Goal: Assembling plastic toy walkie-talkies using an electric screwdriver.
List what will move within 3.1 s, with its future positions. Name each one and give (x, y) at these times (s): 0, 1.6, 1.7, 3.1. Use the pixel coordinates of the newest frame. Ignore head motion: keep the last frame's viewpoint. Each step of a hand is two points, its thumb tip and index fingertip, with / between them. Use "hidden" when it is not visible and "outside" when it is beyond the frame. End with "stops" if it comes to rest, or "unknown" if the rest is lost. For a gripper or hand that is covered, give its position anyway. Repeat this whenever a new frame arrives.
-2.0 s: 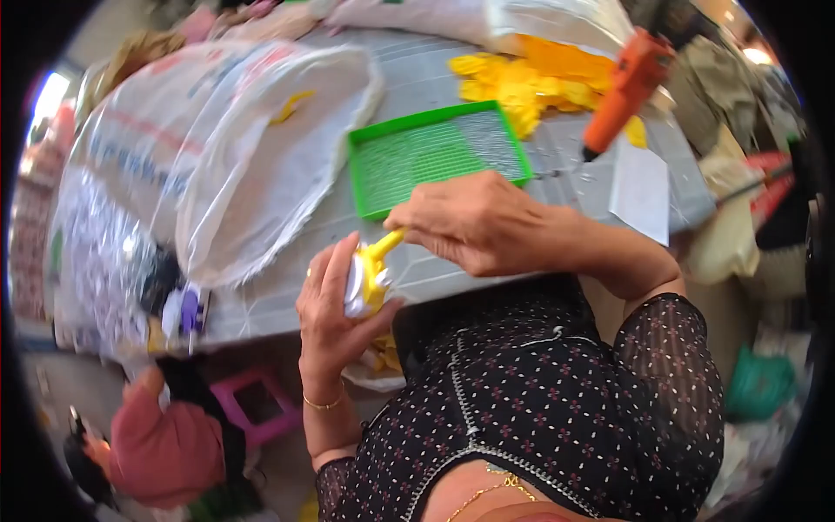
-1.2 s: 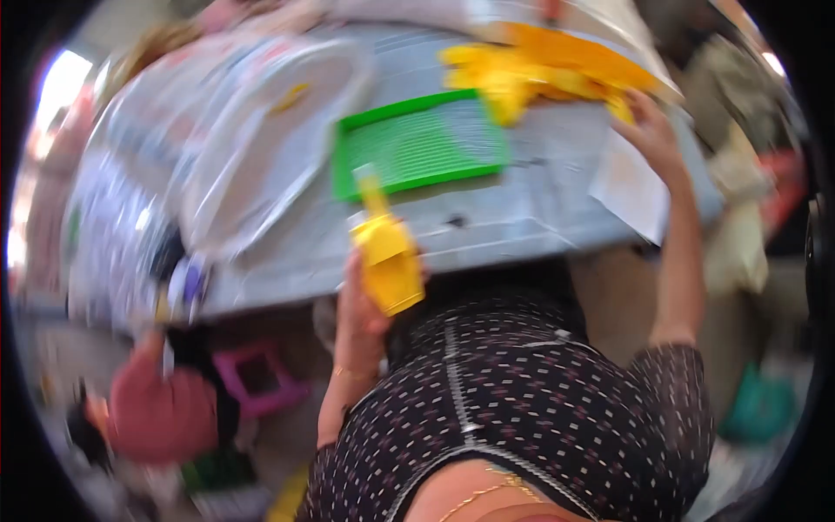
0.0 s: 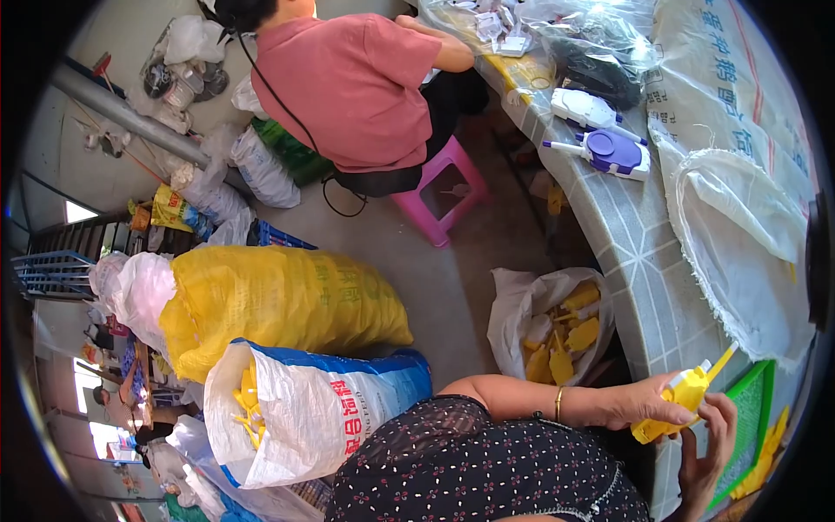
yellow toy walkie-talkie: (673, 403) (686, 408) (686, 410) (706, 515)
yellow plastic battery cover: hidden (697, 412) (697, 413) (701, 509)
left hand: (688, 418)/(703, 390) (690, 433)/(711, 385) (690, 434)/(711, 385) (720, 456)/(721, 468)
right hand: (692, 432)/(704, 412) (705, 427)/(719, 406) (706, 428)/(720, 407) (678, 510)/(716, 496)

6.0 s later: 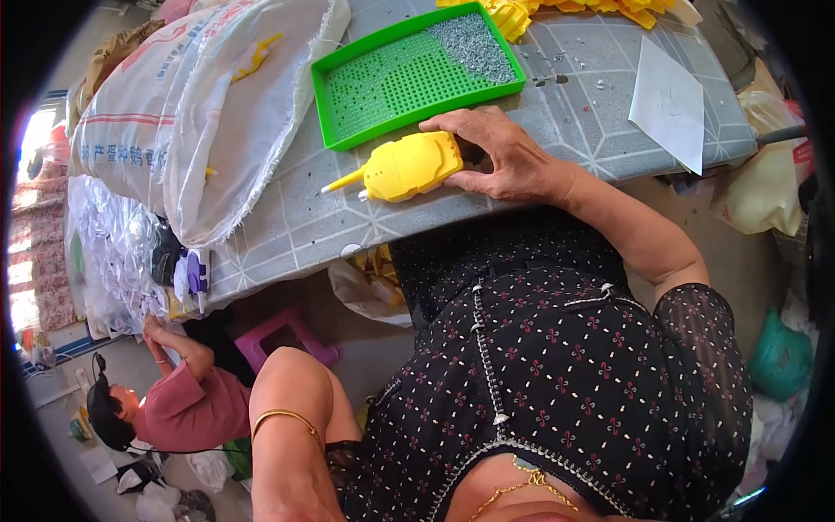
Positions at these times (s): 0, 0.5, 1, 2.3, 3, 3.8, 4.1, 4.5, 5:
orange electric screwdriver: outside outside outside outside outside outside outside (533, 16) (529, 15)
right hand: (452, 181)/(425, 124) (487, 163)/(450, 115) unknown

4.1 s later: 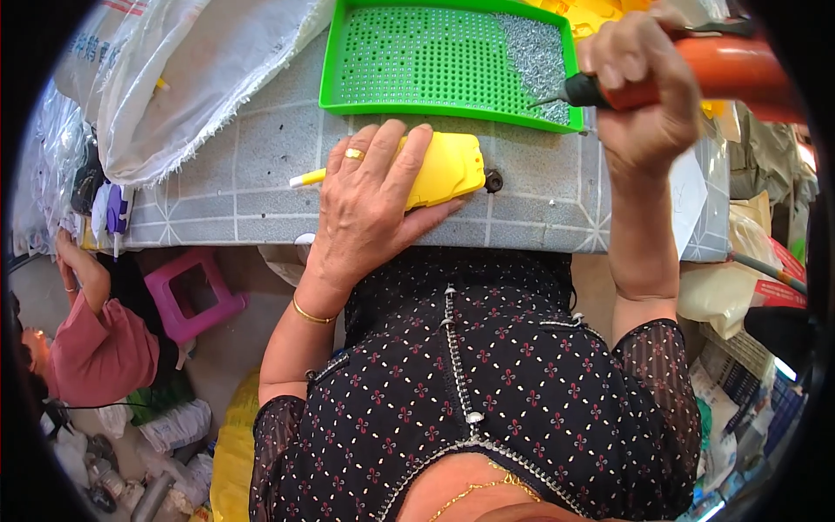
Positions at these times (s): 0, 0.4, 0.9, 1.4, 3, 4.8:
yellow toy walkie-talkie: (425, 170) (425, 167) (425, 166) (426, 166) (312, 239) hidden
orange electric screwdriver: (698, 72) (663, 123) (647, 112) (638, 118) hidden hidden
white woven sack with red stripes and blue lettering: (176, 76) (176, 76) (176, 76) (176, 76) (176, 76) (109, 48)
left hand: (446, 199)/(423, 131) (446, 197)/(424, 125) (447, 200)/(423, 127) (446, 200)/(426, 128) (323, 243)/(295, 223) (120, 105)/(101, 118)
right hand: (711, 66)/(692, 27) (643, 102)/(628, 44) (575, 76)/(584, 52) (541, 91)/(573, 71) outside unknown

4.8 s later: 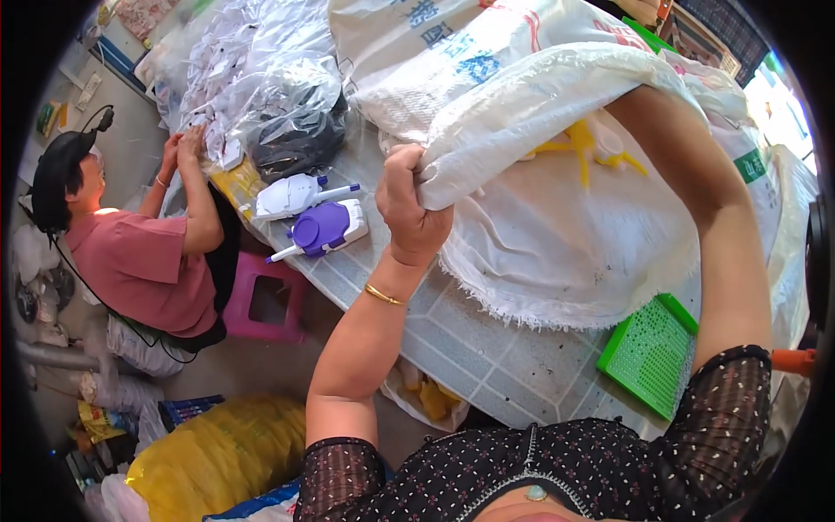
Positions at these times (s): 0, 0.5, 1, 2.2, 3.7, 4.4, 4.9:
white woven sack with red stripes and blue lettering: (522, 117) (503, 113) (487, 63) (455, 73) (457, 77) (453, 72) (482, 39)
left hand: (450, 167)/(422, 152) (452, 168)/(414, 145) (485, 190)/(470, 161) (518, 227)/(511, 174) stops

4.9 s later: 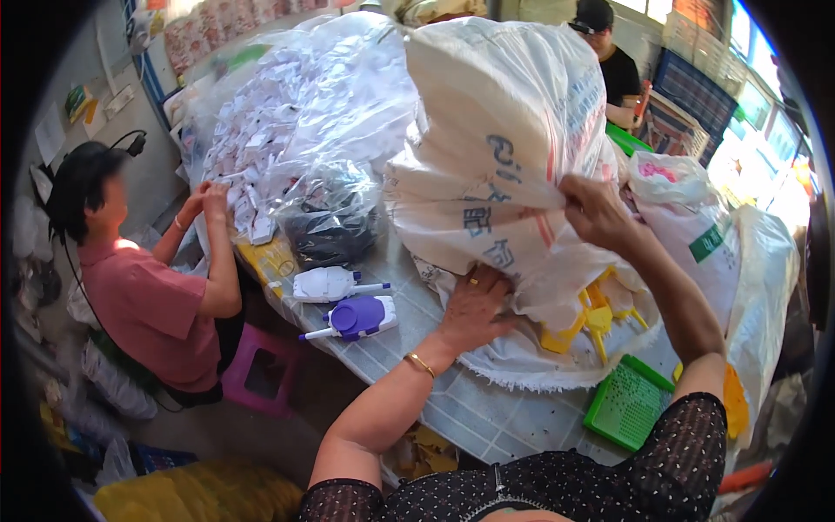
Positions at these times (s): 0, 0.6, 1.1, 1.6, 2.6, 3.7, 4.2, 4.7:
white woven sack with red stripes and blue lettering: (502, 176) (553, 181) (609, 215) (624, 223) (619, 221) (646, 239) (631, 216) (668, 231)
left hand: (515, 322)/(512, 283) (512, 318)/(516, 288) (491, 353)/(482, 322) (490, 251)/(489, 220) (673, 123)/(616, 47) (695, 159)/(689, 87) unknown
right hand: (573, 205)/(568, 196) (553, 323)/(541, 302) (652, 245)/(654, 229) (659, 137)/(653, 94) (673, 62)/(674, 67) (677, 108)/(660, 87) unknown

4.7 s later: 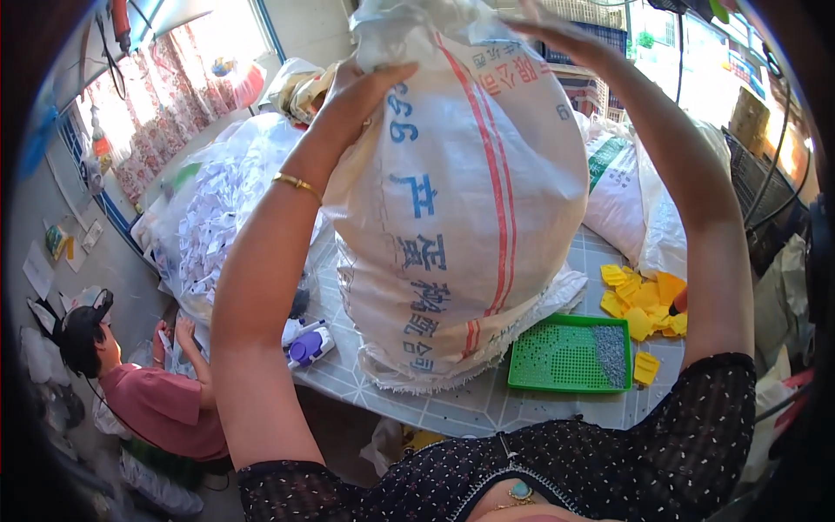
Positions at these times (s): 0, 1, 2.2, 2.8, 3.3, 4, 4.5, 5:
white woven sack with red stripes and blue lettering: (457, 202) (432, 189) (418, 216) (441, 227) (424, 229) (398, 232) (390, 214) (414, 217)
heap of yellow and white toy walkie-talkies: hidden hidden hidden (379, 265) (401, 324) (420, 369) (421, 349) (451, 346)
left hand: (416, 70)/(413, 65) (334, 71)/(324, 63) (279, 128)/(296, 122) (281, 26)/(314, 32) unknown
right hand: (497, 35)/(494, 19) (481, 24)/(472, 29) outside/(491, 4) unknown

